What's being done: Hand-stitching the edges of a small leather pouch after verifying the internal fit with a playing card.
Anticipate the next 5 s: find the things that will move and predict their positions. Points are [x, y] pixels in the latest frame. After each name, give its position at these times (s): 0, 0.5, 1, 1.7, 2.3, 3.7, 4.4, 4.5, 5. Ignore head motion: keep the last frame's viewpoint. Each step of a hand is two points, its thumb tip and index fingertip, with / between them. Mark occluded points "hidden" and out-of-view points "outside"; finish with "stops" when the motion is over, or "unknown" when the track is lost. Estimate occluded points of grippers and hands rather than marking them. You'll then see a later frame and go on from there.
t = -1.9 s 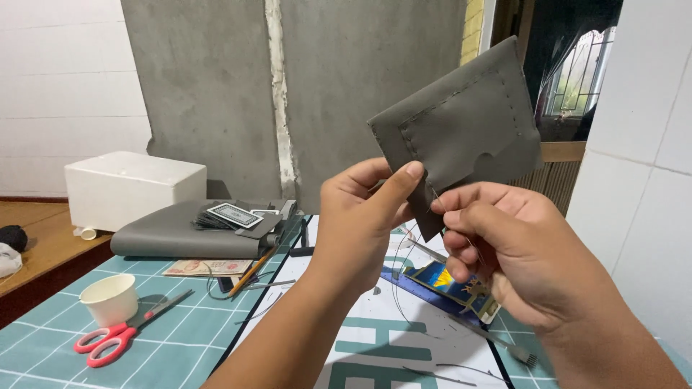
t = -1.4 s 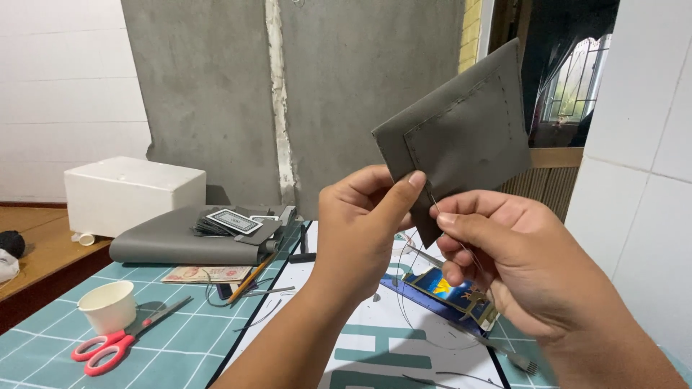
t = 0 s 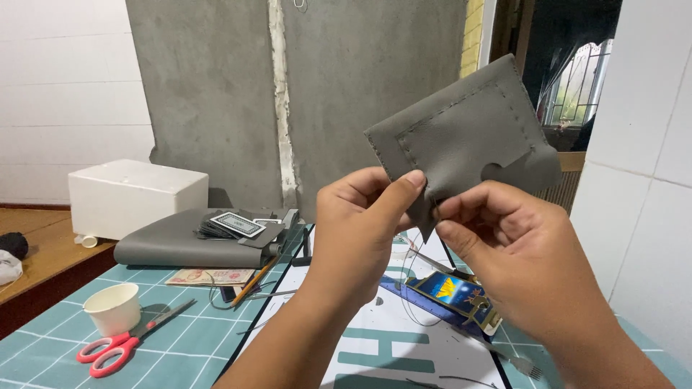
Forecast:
gray leather pouch: [461, 140] [453, 138] [462, 137] [477, 142] [455, 137] [473, 128] [479, 124] [477, 126] [479, 130]
left hand: [417, 176]/[420, 195] [415, 174]/[420, 188] [419, 177]/[421, 189] [433, 185]/[427, 197] [417, 179]/[412, 200] [423, 177]/[430, 182] [425, 175]/[432, 188] [422, 173]/[428, 186] [422, 174]/[419, 189]
right hand: [439, 228]/[437, 218] [437, 226]/[432, 225] [443, 223]/[438, 216] [451, 223]/[446, 214] [438, 228]/[435, 226] [453, 226]/[443, 216] stops

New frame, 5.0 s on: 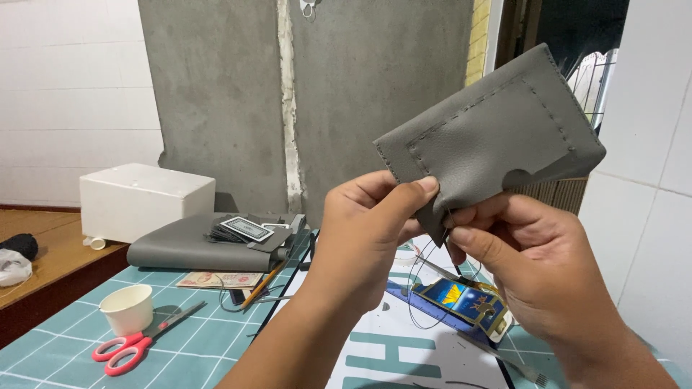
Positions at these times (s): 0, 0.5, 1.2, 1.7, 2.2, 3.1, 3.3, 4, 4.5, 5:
gray leather pouch: [488, 140] [486, 154] [455, 162] [468, 170] [467, 173] [474, 138] [471, 137] [460, 129] [460, 132] [474, 145]
sewing needle with thread: [450, 218] [448, 220] [435, 221] [450, 225] [452, 225] [452, 215] [450, 214] [452, 211] [448, 212] [448, 218]
left hand: [432, 181]/[429, 196] [431, 188]/[424, 207] [419, 183]/[404, 212] [436, 193]/[426, 210] [443, 200]/[409, 226] [433, 186]/[436, 191] [432, 186]/[435, 191] [430, 182]/[438, 172] [431, 182]/[433, 186] [432, 187]/[441, 184]
right hand: [457, 233]/[453, 223] [451, 232]/[452, 225] [440, 233]/[434, 227] [450, 235]/[449, 229] [450, 236]/[458, 229] [452, 230]/[450, 217] [451, 229]/[450, 221] [452, 226]/[453, 218] [451, 227]/[453, 222] [453, 225]/[454, 226]

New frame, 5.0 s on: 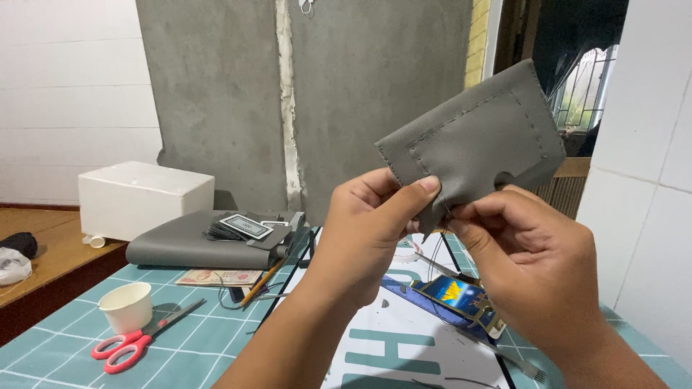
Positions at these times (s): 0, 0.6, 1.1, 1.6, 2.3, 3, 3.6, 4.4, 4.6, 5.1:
gray leather pouch: [476, 140] [480, 149] [477, 153] [467, 138] [481, 142] [488, 149] [493, 131] [491, 136] [489, 133] [493, 128]
sewing needle with thread: [449, 214] [449, 218] [453, 219] [446, 211] [453, 214] [462, 218] [459, 215] stops
left hand: [433, 184]/[442, 181] [440, 191]/[435, 201] [445, 192]/[442, 203] [428, 178]/[430, 185] [435, 180]/[441, 188] [448, 193]/[440, 206] [444, 189]/[439, 205] [437, 182]/[441, 194] [439, 183]/[442, 194] [442, 186]/[435, 199]
right hand: [454, 221]/[455, 222] [454, 225]/[455, 219] [451, 227]/[460, 220] [450, 224]/[445, 224] [452, 223]/[453, 219] [460, 226]/[466, 226] [457, 222]/[462, 216] [456, 239]/[456, 227] [460, 237]/[460, 228] [453, 233]/[454, 223]

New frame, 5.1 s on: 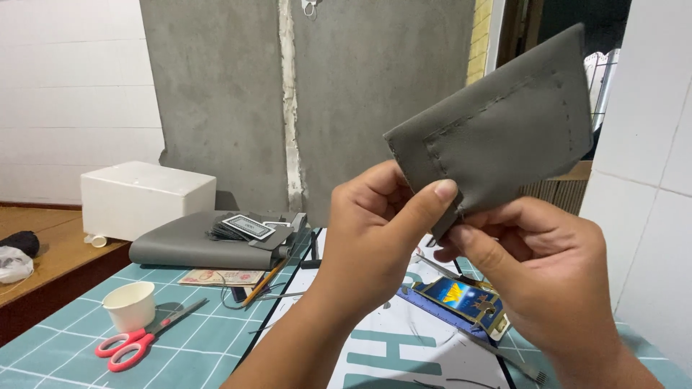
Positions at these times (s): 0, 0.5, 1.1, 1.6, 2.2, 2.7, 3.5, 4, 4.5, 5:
gray leather pouch: [497, 132] [492, 137] [486, 136] [485, 137] [497, 146] [500, 157] [482, 130] [487, 129] [505, 139] [472, 141]
left hand: [446, 188]/[440, 202] [437, 184]/[446, 187] [441, 183]/[449, 180] [440, 183]/[444, 183] [447, 190]/[430, 205] [451, 196]/[428, 212] [441, 178]/[439, 195] [445, 181]/[444, 197] [455, 190]/[448, 201] [434, 181]/[427, 197]
right hand: [456, 235]/[457, 225] [455, 238]/[457, 234] [461, 239]/[465, 236] [462, 240]/[466, 235] [453, 242]/[461, 232] [456, 234]/[461, 226] [462, 227]/[461, 221] [461, 226]/[461, 221] [466, 229]/[474, 222] [454, 226]/[455, 221]

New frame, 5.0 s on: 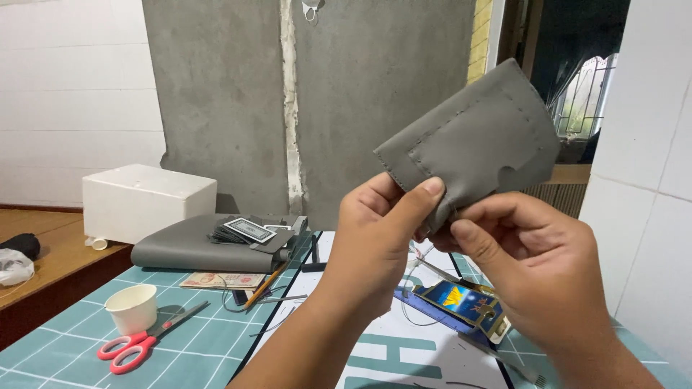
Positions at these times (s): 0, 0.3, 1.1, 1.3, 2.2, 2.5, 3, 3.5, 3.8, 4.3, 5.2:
gray leather pouch: [474, 146] [470, 146] [497, 152] [492, 151] [478, 136] [480, 139] [443, 176] [478, 171] [476, 170] stops
sewing needle with thread: [454, 214] [456, 218] [462, 218] [466, 219] [452, 216] [451, 216] [459, 208] [464, 205] [463, 199] [453, 207] [459, 204]
left hand: [436, 185]/[429, 201] [436, 184]/[445, 175] [449, 191]/[447, 197] [453, 194]/[458, 188] [435, 192]/[424, 211] [429, 191]/[426, 200] [410, 183]/[421, 191] [418, 193]/[421, 184] [421, 199]/[425, 202] [419, 194]/[416, 194] [425, 199]/[428, 183]
right hand: [456, 230]/[456, 224] [467, 234]/[461, 229] [466, 232]/[461, 221] [469, 232]/[464, 220] [462, 230]/[450, 231] [465, 232]/[451, 234] [461, 216]/[452, 215] [465, 208]/[457, 209] [466, 208]/[458, 205] [460, 213]/[451, 209] [466, 211]/[460, 207]

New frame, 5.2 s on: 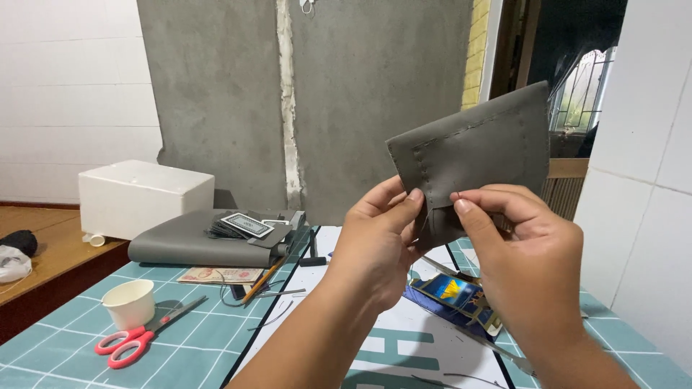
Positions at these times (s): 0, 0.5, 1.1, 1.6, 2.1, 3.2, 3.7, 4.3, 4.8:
gray leather pouch: [474, 158] [453, 151] [489, 145] [489, 142] [490, 145] [473, 139] [486, 142] [499, 142] [501, 143]
sewing needle with thread: [456, 197] [457, 197] [444, 211] [446, 209] [449, 211] [451, 209] [452, 214] [457, 217] [462, 218]
left hand: [422, 192]/[425, 176] [411, 180]/[409, 166] [421, 179]/[425, 164] [422, 180]/[428, 164] [435, 190]/[438, 174] [431, 193]/[413, 199] [432, 190]/[435, 187] [437, 189]/[430, 192] [446, 193]/[447, 193]
right hand: [463, 204]/[457, 200] [465, 203]/[457, 197] [452, 222]/[446, 234] [453, 223]/[447, 228] [456, 223]/[447, 233] [454, 223]/[447, 225] [453, 224]/[448, 226] [458, 225]/[455, 225] [464, 227]/[462, 223]

